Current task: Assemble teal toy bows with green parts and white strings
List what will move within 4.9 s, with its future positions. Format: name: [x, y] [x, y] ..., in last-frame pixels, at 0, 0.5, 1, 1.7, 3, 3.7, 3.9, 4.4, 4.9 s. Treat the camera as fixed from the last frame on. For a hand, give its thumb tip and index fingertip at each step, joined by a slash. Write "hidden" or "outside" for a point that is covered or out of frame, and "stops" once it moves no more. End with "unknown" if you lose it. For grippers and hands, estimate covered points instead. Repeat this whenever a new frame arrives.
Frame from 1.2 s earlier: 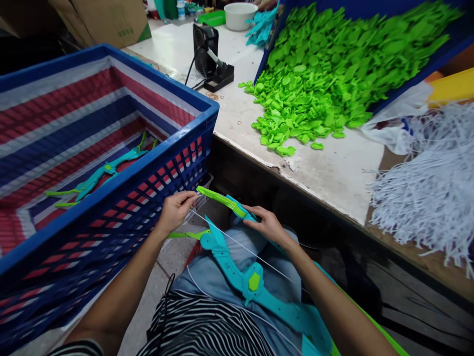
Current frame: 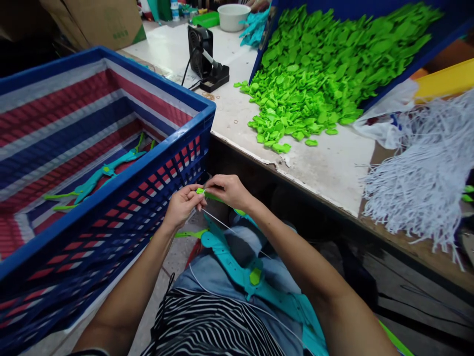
teal toy bow with green tips: [277, 242] [284, 247] [286, 240] [288, 242] [286, 247] stops
teal toy bow with green tips: [255, 278] [255, 278] [255, 278] [255, 278] [255, 278] [248, 332] [249, 336] [249, 339] [241, 343]
white string: [248, 246] [239, 234] [289, 275] [294, 286] [290, 307] [269, 290] stops
white string: [248, 304] [248, 304] [248, 304] [248, 304] [248, 304] [192, 331] [185, 333] [188, 325] [193, 319]
left hand: [207, 193]/[204, 188] [212, 198]/[215, 198] [200, 191]/[198, 193] [199, 200]/[198, 199] [193, 219]/[194, 212] [164, 251]/[165, 252] [163, 243]/[163, 239] [170, 225]/[168, 227] [173, 225]/[172, 215]
right hand: [204, 189]/[201, 191] [238, 152]/[234, 160] [204, 193]/[200, 195] [200, 198]/[194, 197] [210, 204]/[203, 204] [185, 241]/[182, 224] stops

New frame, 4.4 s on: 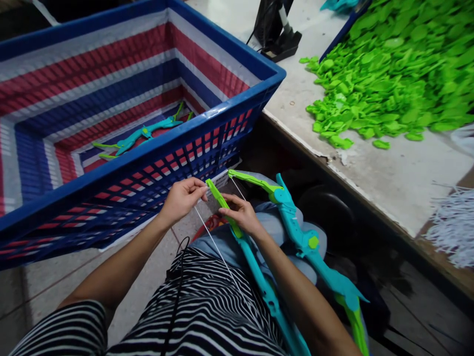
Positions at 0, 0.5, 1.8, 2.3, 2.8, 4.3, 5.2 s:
teal toy bow with green tips: [312, 243] [312, 243] [312, 243] [312, 243] [312, 243] [307, 248] [314, 260]
teal toy bow with green tips: [271, 303] [275, 300] [345, 303] [354, 313] [341, 321] [282, 300] [329, 272]
white string: [241, 193] [241, 193] [241, 193] [241, 193] [241, 193] [241, 193] [324, 215]
white string: [228, 269] [233, 266] [248, 274] [248, 273] [247, 276] [231, 286] [316, 215]
left hand: [212, 188]/[206, 190] [217, 188]/[212, 181] [217, 169]/[214, 171] [230, 182]/[219, 185] [222, 185]/[219, 182] [238, 262]/[252, 264] [286, 231]/[287, 226]
right hand: [218, 210]/[217, 195] [217, 211]/[216, 196] [219, 183]/[216, 183] [224, 178]/[216, 178] [221, 182]/[214, 181] [291, 240]/[300, 226] [374, 256]/[362, 251]

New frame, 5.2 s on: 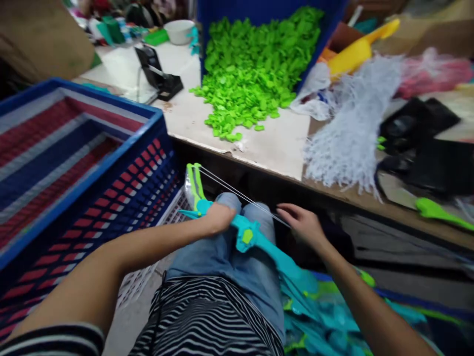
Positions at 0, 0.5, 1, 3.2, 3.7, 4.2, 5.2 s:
teal toy bow with green tips: [250, 232] [5, 124] [68, 202] hidden hidden hidden hidden
teal toy bow with green tips: [247, 237] [12, 130] [76, 213] hidden hidden hidden hidden
white string: [241, 195] [22, 38] [43, 197] hidden hidden hidden hidden
white string: [238, 197] [18, 49] [53, 206] hidden hidden hidden hidden
teal toy bow with green tips: hidden hidden hidden [342, 309] [342, 309] [348, 314] outside
teal toy bow with green tips: hidden hidden hidden [357, 354] [357, 354] [357, 354] outside
left hand: [227, 220]/[229, 216] outside [69, 224]/[64, 221] unknown

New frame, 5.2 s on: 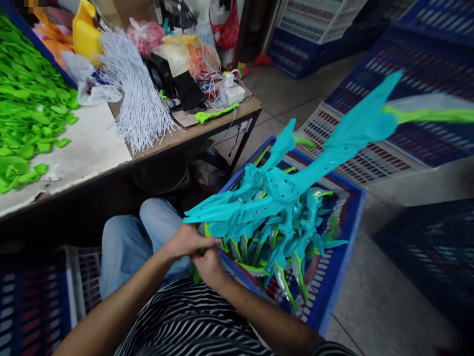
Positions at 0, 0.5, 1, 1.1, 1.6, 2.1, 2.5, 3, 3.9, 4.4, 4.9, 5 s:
teal toy bow with green tips: [256, 180] [147, 265] [141, 230] [136, 229] [121, 229] [121, 228] [121, 228] [127, 233] [134, 228] stops
teal toy bow with green tips: [281, 192] [153, 273] stops
small green plastic cap: hidden hidden hidden hidden hidden [73, 164] [82, 146] [128, 228] [134, 224] hidden hidden hidden
small green plastic cap: hidden hidden hidden hidden hidden hidden [78, 165] [78, 165] [78, 165] [97, 162] [94, 173] [107, 209]
right hand: [185, 249]/[187, 234] [148, 275]/[123, 278] [149, 225]/[132, 227] [145, 229]/[132, 226] [116, 206]/[113, 207] [73, 171]/[60, 166] [82, 157]/[78, 147] [130, 232]/[124, 233] [89, 177]/[86, 177] [90, 158]/[98, 158] [97, 183]/[92, 177] [108, 213]/[105, 206]

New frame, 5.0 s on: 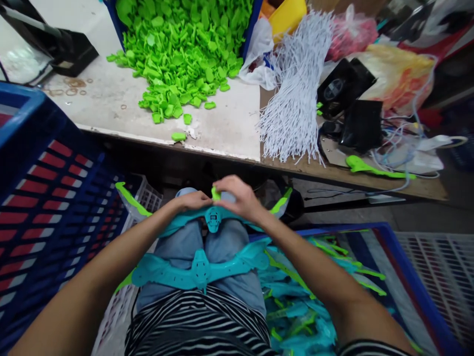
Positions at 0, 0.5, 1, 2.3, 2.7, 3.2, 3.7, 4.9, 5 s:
teal toy bow with green tips: [200, 270] [200, 270] [200, 270] [209, 258] stops
small green plastic cap: [216, 194] [213, 218] [212, 219] [211, 211] stops
small green plastic cap: [179, 136] [179, 136] [179, 136] [210, 263] [207, 262] [210, 257] hidden hidden hidden
small green plastic cap: [187, 119] [187, 119] [187, 119] [187, 119] [187, 119] [187, 119] [196, 115] [234, 153] [237, 155]
left hand: [220, 204]/[204, 210] [220, 207]/[206, 214] [216, 218]/[212, 213] [215, 244]/[212, 247] [213, 254]/[213, 249] [210, 258]/[211, 240] [210, 266]/[208, 253] [219, 247]/[205, 248] [218, 244]/[204, 249]
right hand: [214, 198]/[212, 188] [211, 225]/[210, 218] [210, 222]/[210, 203] [209, 272]/[207, 261] [205, 263]/[205, 255] [209, 212]/[206, 206] [196, 113]/[193, 117] [234, 154]/[227, 152] [233, 163]/[227, 158]

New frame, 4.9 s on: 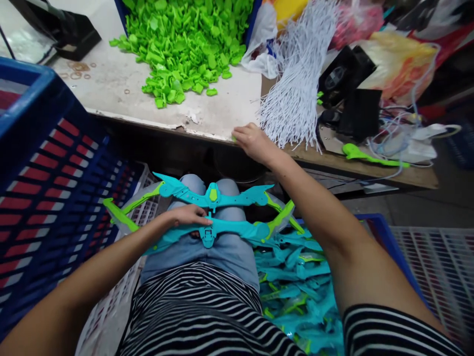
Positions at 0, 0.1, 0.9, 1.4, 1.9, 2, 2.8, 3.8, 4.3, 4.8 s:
teal toy bow with green tips: [208, 231] [208, 233] [207, 231] [202, 229] [199, 224] [199, 225] [199, 227] stops
small green plastic cap: [234, 138] [237, 140] [206, 236] [204, 224] [200, 223] [201, 222] [200, 225] stops
white string: hidden hidden hidden hidden hidden hidden [297, 191] [290, 198] [218, 271] [234, 273]
white string: hidden hidden hidden hidden hidden hidden [299, 193] [301, 191] [299, 194] [311, 190]
left hand: [218, 224]/[205, 226] [217, 221]/[204, 227] [210, 234]/[203, 227] [198, 234]/[210, 225] [197, 237]/[207, 225] [200, 237]/[209, 226] [277, 256]/[279, 259] [291, 258]/[290, 262] unknown
right hand: [234, 139]/[228, 138] [233, 147]/[228, 143] [203, 238]/[209, 216] [273, 164]/[267, 165] [282, 145]/[294, 146] [287, 156]/[298, 159] [306, 259]/[298, 257] [301, 252]/[294, 249] [307, 269]/[302, 270] [315, 246]/[309, 244]

